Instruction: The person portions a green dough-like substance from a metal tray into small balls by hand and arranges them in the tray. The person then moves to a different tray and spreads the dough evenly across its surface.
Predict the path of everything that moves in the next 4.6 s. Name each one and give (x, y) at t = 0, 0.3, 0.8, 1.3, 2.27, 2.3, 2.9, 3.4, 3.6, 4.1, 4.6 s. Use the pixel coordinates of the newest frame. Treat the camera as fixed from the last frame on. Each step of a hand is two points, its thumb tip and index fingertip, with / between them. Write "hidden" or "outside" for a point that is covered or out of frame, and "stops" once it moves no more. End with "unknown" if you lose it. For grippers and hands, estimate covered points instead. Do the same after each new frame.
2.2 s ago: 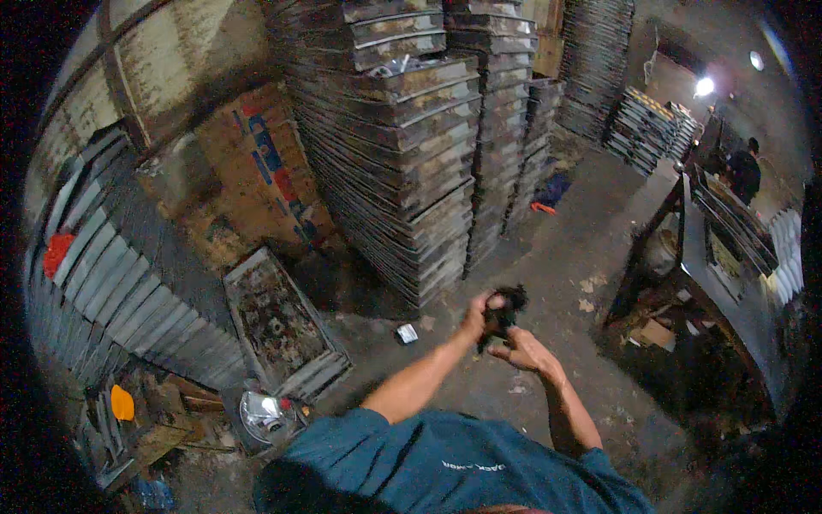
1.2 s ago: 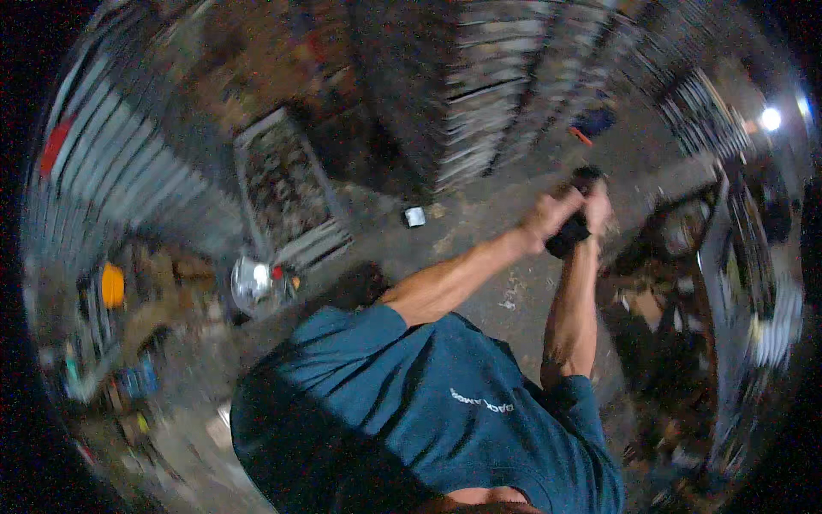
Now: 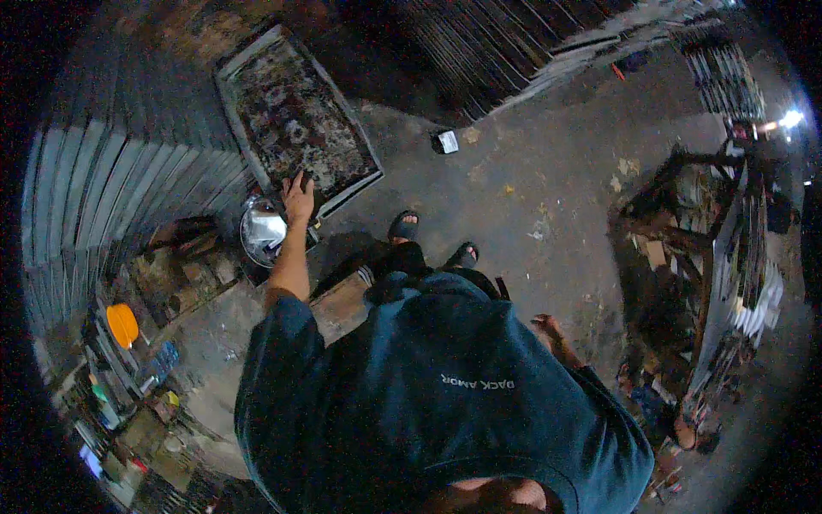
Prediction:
small green dough ball: hidden hidden hidden hidden hidden hidden hidden hidden (733, 301) (728, 282) (728, 282)
left hand: (315, 184)/(302, 173) (372, 193)/(361, 178) (465, 216)/(461, 203) (492, 216)/(486, 208) (705, 264)/(703, 263) (708, 260)/(706, 258) (710, 250)/(714, 242) (723, 286)/(719, 288) (734, 271)/(731, 269) (733, 232)/(733, 225) (718, 238)/(721, 234)
right hand: (529, 317)/(529, 314) (504, 331)/(506, 331) (514, 326)/(507, 334) (631, 289)/(628, 288) (684, 329)/(680, 329) (695, 325)/(692, 324) (727, 273)/(728, 275) (740, 295)/(736, 296) (738, 301)/(735, 299) (734, 286)/(730, 284) (709, 303)/(712, 306)

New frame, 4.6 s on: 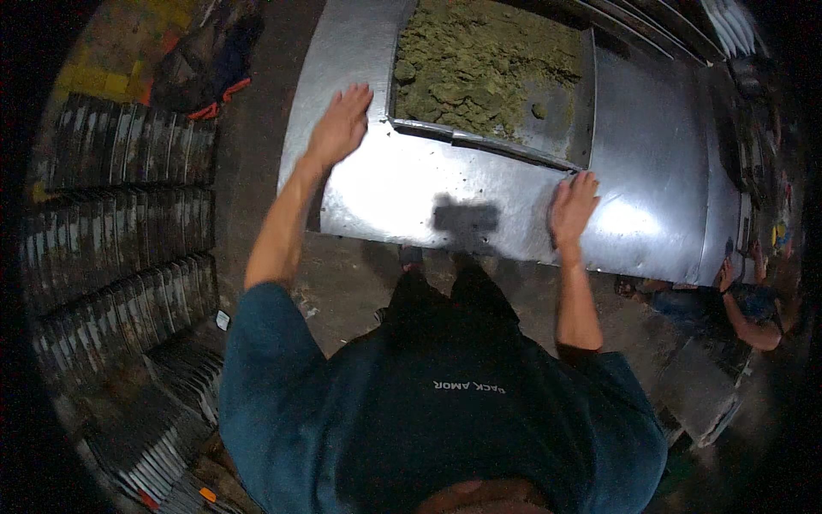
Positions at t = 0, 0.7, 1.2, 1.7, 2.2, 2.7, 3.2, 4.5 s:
left hand: (361, 116)/(368, 92) (406, 179)/(406, 154) (288, 238)/(301, 225) (388, 121)/(389, 95) (329, 296)/(334, 301) (271, 160)/(249, 150) (318, 185)/(293, 171) unknown
right hand: (561, 183)/(583, 172) (510, 192)/(534, 176) (357, 304)/(344, 277) (563, 209)/(579, 201) (367, 266)/(368, 258) (539, 108)/(543, 97) (506, 104)/(505, 86) (508, 61)/(517, 72)

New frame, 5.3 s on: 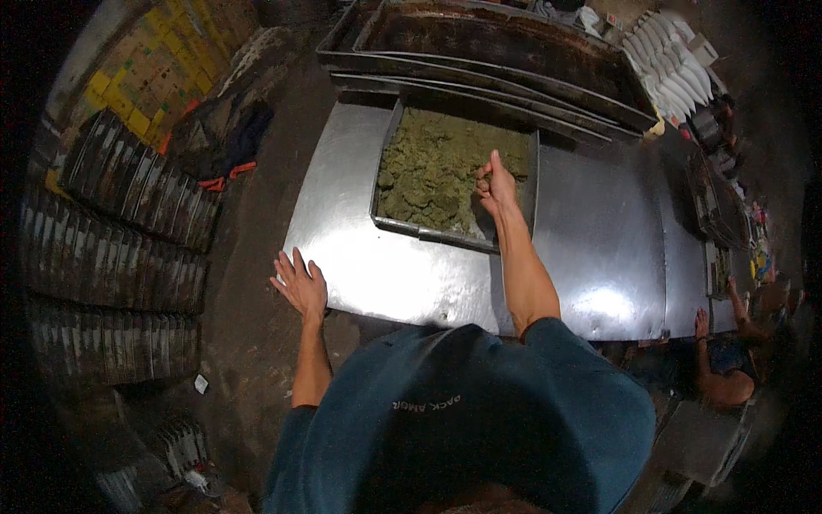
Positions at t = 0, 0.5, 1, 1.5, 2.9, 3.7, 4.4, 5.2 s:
small green dough ball: hidden (503, 189) hidden hidden (509, 232) stops
left hand: (311, 264)/(294, 250) (309, 265)/(293, 251) (309, 268)/(293, 253) (309, 268)/(293, 253) (500, 189)/(494, 193) (497, 211)/(490, 219) (334, 240)/(331, 231) (315, 272)/(303, 258)
right hand: (495, 153)/(487, 165) (505, 172)/(493, 183) (465, 180)/(463, 175) (493, 193)/(495, 193) (510, 150)/(507, 160) (513, 125)/(505, 143) (488, 133)/(483, 150) (502, 177)/(505, 171)

